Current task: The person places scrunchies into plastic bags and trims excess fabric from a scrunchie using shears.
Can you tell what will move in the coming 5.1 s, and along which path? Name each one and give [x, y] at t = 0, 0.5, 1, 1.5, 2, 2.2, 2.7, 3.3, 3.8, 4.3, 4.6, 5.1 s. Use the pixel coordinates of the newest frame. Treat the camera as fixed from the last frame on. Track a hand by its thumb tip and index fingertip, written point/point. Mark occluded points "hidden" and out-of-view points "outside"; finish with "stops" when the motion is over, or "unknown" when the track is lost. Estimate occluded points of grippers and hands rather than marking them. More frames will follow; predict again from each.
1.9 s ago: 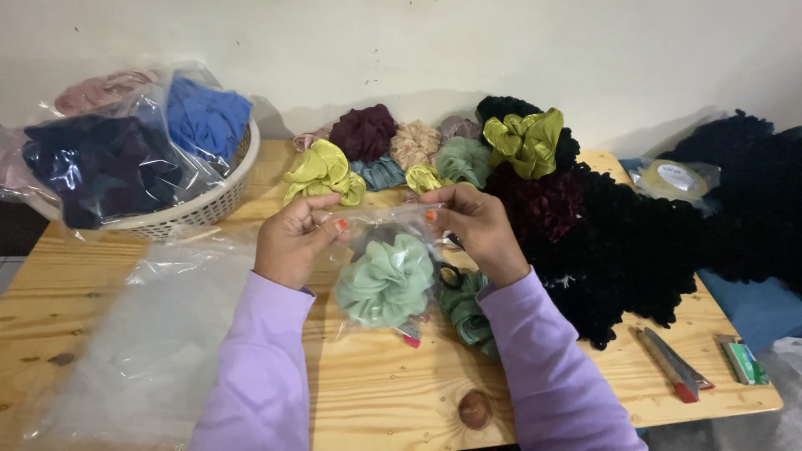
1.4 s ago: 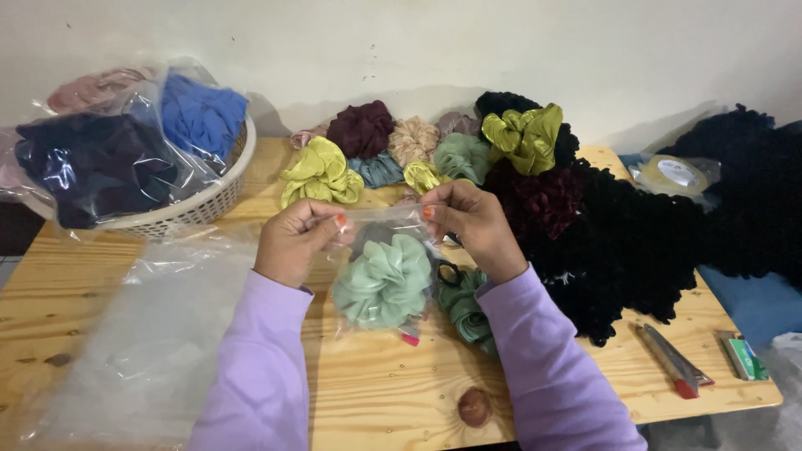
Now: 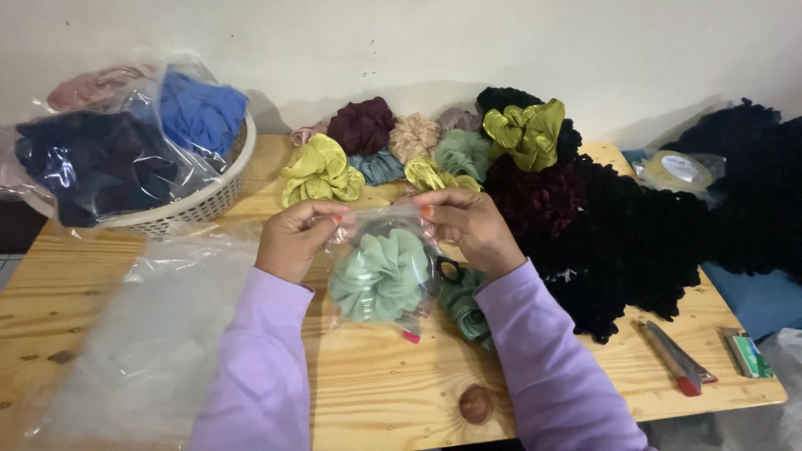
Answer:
mint green scrunchie in clear plastic bag: [380, 272] [373, 270] [373, 269] [373, 273] [379, 276] [384, 286] [392, 294] [331, 252] [330, 254] [360, 272] [364, 278] [370, 279]
pink and silver stapler: [407, 331] [407, 331] [407, 331] [407, 331] [407, 331] [407, 331] [407, 331] [407, 331] [417, 262] [357, 204] [326, 211] [343, 208]
left hand: [337, 221]/[348, 205] [334, 219]/[344, 207] [333, 219]/[345, 207] [353, 224]/[335, 200] [354, 235]/[354, 227] [367, 245]/[365, 234] [382, 253]/[380, 239] [285, 210]/[284, 202] [286, 213]/[288, 201] [350, 236]/[350, 230] [353, 236]/[351, 231] [360, 238]/[355, 238]
right hand: [424, 213]/[418, 200] [429, 217]/[418, 207] [418, 224]/[412, 207] [416, 225]/[407, 212] [408, 250]/[408, 194] [400, 236]/[394, 213] [401, 243]/[395, 237] [409, 258]/[415, 256] [418, 279]/[438, 269] [373, 227]/[373, 179] [359, 239]/[361, 207] [356, 228]/[360, 201]

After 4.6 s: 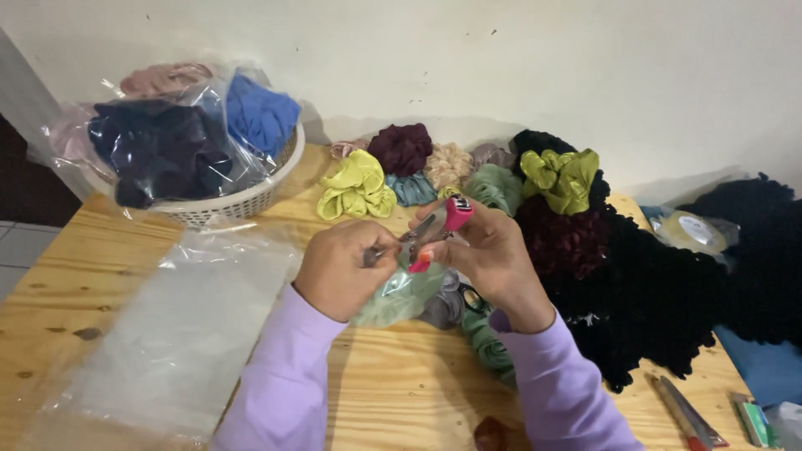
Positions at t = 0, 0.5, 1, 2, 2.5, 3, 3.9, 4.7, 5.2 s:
mint green scrunchie in clear plastic bag: [399, 296] [401, 297] [405, 298] [382, 258] [400, 248] [421, 254] [443, 215] [182, 9] [159, 46]
pink and silver stapler: [437, 231] [425, 228] [427, 230] [418, 351] [408, 348] stops
left hand: [392, 253]/[392, 248] [398, 256]/[393, 255] [417, 271]/[402, 239] [355, 213]/[353, 214] [364, 201]/[358, 201] [379, 222]/[380, 201] [375, 310]/[364, 268] unknown
right hand: [411, 257]/[418, 228] [405, 246]/[412, 221] [408, 243]/[417, 226] [426, 372]/[447, 350] [422, 282]/[423, 238] [455, 269]/[451, 246] [468, 251]/[455, 225] [247, 50]/outside [245, 85]/[205, 34]

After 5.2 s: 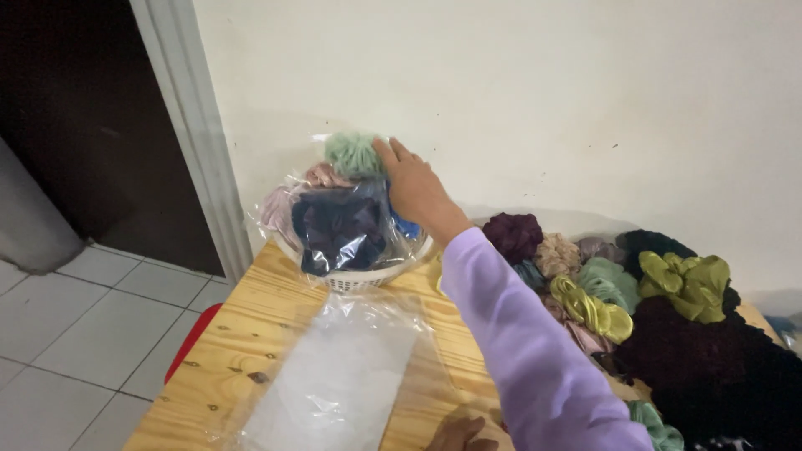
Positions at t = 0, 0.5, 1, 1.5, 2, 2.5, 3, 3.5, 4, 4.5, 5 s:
mint green scrunchie in clear plastic bag: [353, 154] [382, 164] stops
beige scrunchie: [558, 254] [558, 254] [558, 254] [558, 254] [558, 254] [558, 254] [547, 257] [553, 261] [588, 350] [587, 398] [593, 383]
right hand: [400, 181]/[378, 143] [419, 196]/[393, 144] [479, 309]/[471, 282] [742, 292]/[740, 294] [750, 295]/[751, 286] [619, 254]/[616, 247] [550, 265]/[554, 266] [549, 272]/[548, 273] [626, 333]/[616, 316] [615, 353]/[612, 366] [635, 350]/[629, 350]

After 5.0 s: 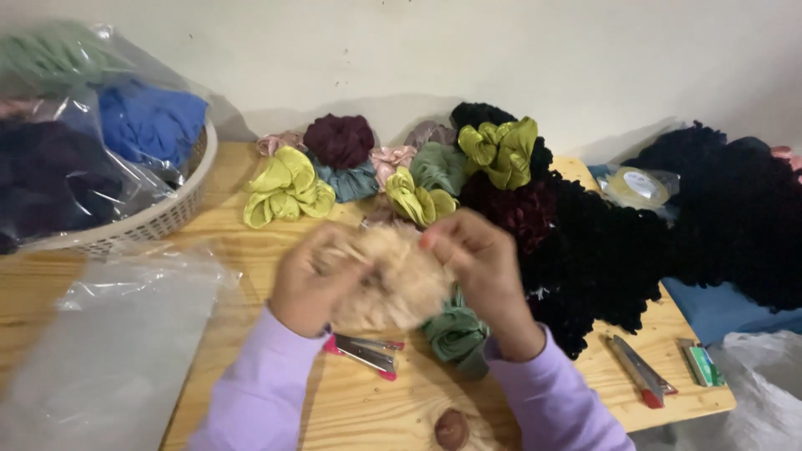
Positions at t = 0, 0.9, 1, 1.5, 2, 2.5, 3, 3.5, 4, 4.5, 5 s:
pink and silver stapler: [363, 355] [369, 302] [380, 271] [344, 351] [359, 353] stops
beige scrunchie: [388, 276] [310, 223] [305, 222] [305, 227] [314, 233] [301, 222] [332, 228] [390, 299] [392, 295] [416, 319] [437, 339]
black-handled scissors: [428, 265] [428, 265] [428, 265] [428, 265] [416, 261] [408, 233] [458, 182] [424, 287] [467, 223] [465, 250] [481, 236]
left hand: [373, 254]/[357, 230] [285, 210]/[262, 208] [286, 208]/[259, 193] [278, 202]/[255, 182] [296, 206]/[278, 195] [281, 198]/[258, 185] [310, 192]/[299, 178] [386, 267]/[377, 254] [342, 245]/[348, 259] [392, 300]/[402, 282] [405, 328]/[386, 317]
right hand: [426, 230]/[426, 230] [376, 318]/[368, 294] [383, 288]/[380, 268] [352, 356]/[352, 330] [416, 278]/[421, 246] [431, 242]/[410, 210] [460, 219]/[446, 182] [395, 295]/[418, 225] [427, 257]/[439, 225] [427, 290]/[431, 250] [429, 280]/[443, 241]

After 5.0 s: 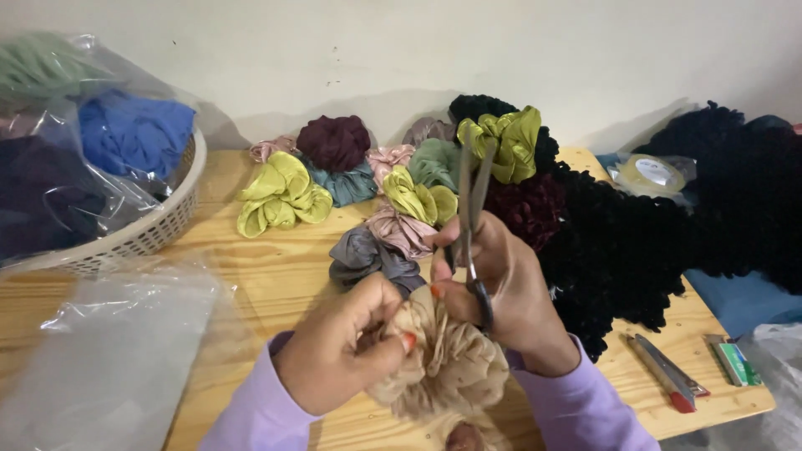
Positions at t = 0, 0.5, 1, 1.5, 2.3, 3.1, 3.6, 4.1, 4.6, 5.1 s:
beige scrunchie: [436, 357] [380, 283] [390, 298] [363, 244] [360, 249] [354, 255] [349, 250] [390, 292] [396, 301] [404, 296]
black-handled scissors: [469, 238] [429, 264] [458, 230] [415, 306] [425, 308] [427, 314] [429, 309] [415, 270] [441, 249] [464, 218]
left hand: [407, 341]/[386, 330] [381, 282]/[379, 269] [367, 318]/[409, 279] [332, 294]/[351, 241] [333, 292]/[351, 247] [342, 289]/[347, 241] [327, 275]/[332, 230] [364, 290]/[363, 286] [386, 297]/[372, 303] [390, 308]/[383, 275]
right hand: [429, 289]/[443, 245] [409, 305]/[412, 256] [422, 281]/[433, 235] [447, 369]/[414, 314] [451, 348]/[427, 330] [464, 358]/[429, 326] [451, 355]/[424, 315] [395, 303]/[411, 235] [401, 282]/[422, 237] [426, 261]/[440, 220]

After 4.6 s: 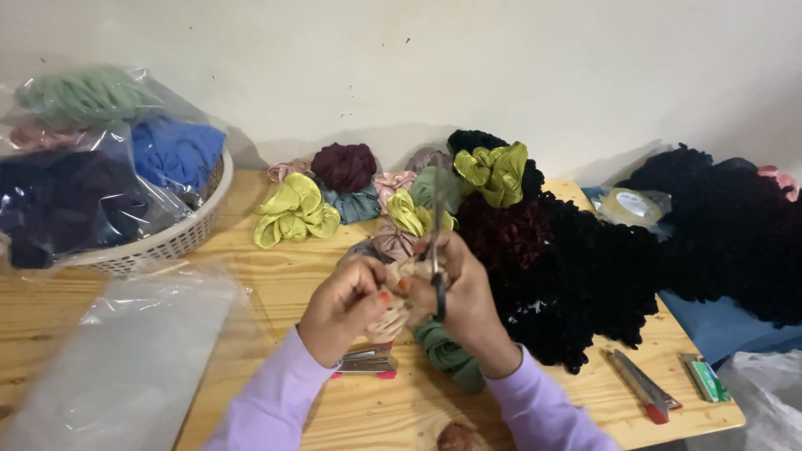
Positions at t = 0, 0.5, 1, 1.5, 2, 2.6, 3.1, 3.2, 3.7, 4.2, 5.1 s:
beige scrunchie: [395, 298] [402, 295] [390, 305] [399, 297] [401, 323] [397, 316] [366, 275] [355, 264] [345, 259] [388, 300] [393, 291]
black-handled scissors: [435, 251] [455, 226] [432, 246] [454, 222] [427, 245] [440, 236] [432, 238] [426, 260] [389, 285] [420, 264] [427, 258]
left hand: [386, 295]/[373, 301] [389, 307]/[384, 278] [386, 293]/[377, 290] [369, 290]/[360, 282] [388, 296]/[387, 288] [381, 303]/[366, 299] [363, 274]/[362, 239] [343, 255]/[336, 220] [323, 252]/[312, 220] [386, 298]/[382, 288] [378, 277]/[361, 286]
right hand: [400, 280]/[419, 244] [422, 263]/[435, 230] [399, 290]/[417, 243] [417, 269]/[433, 236] [396, 287]/[410, 242] [409, 275]/[422, 237] [406, 286]/[416, 236] [406, 304]/[408, 250] [410, 342]/[392, 311] [397, 282]/[412, 239] [404, 275]/[420, 236]

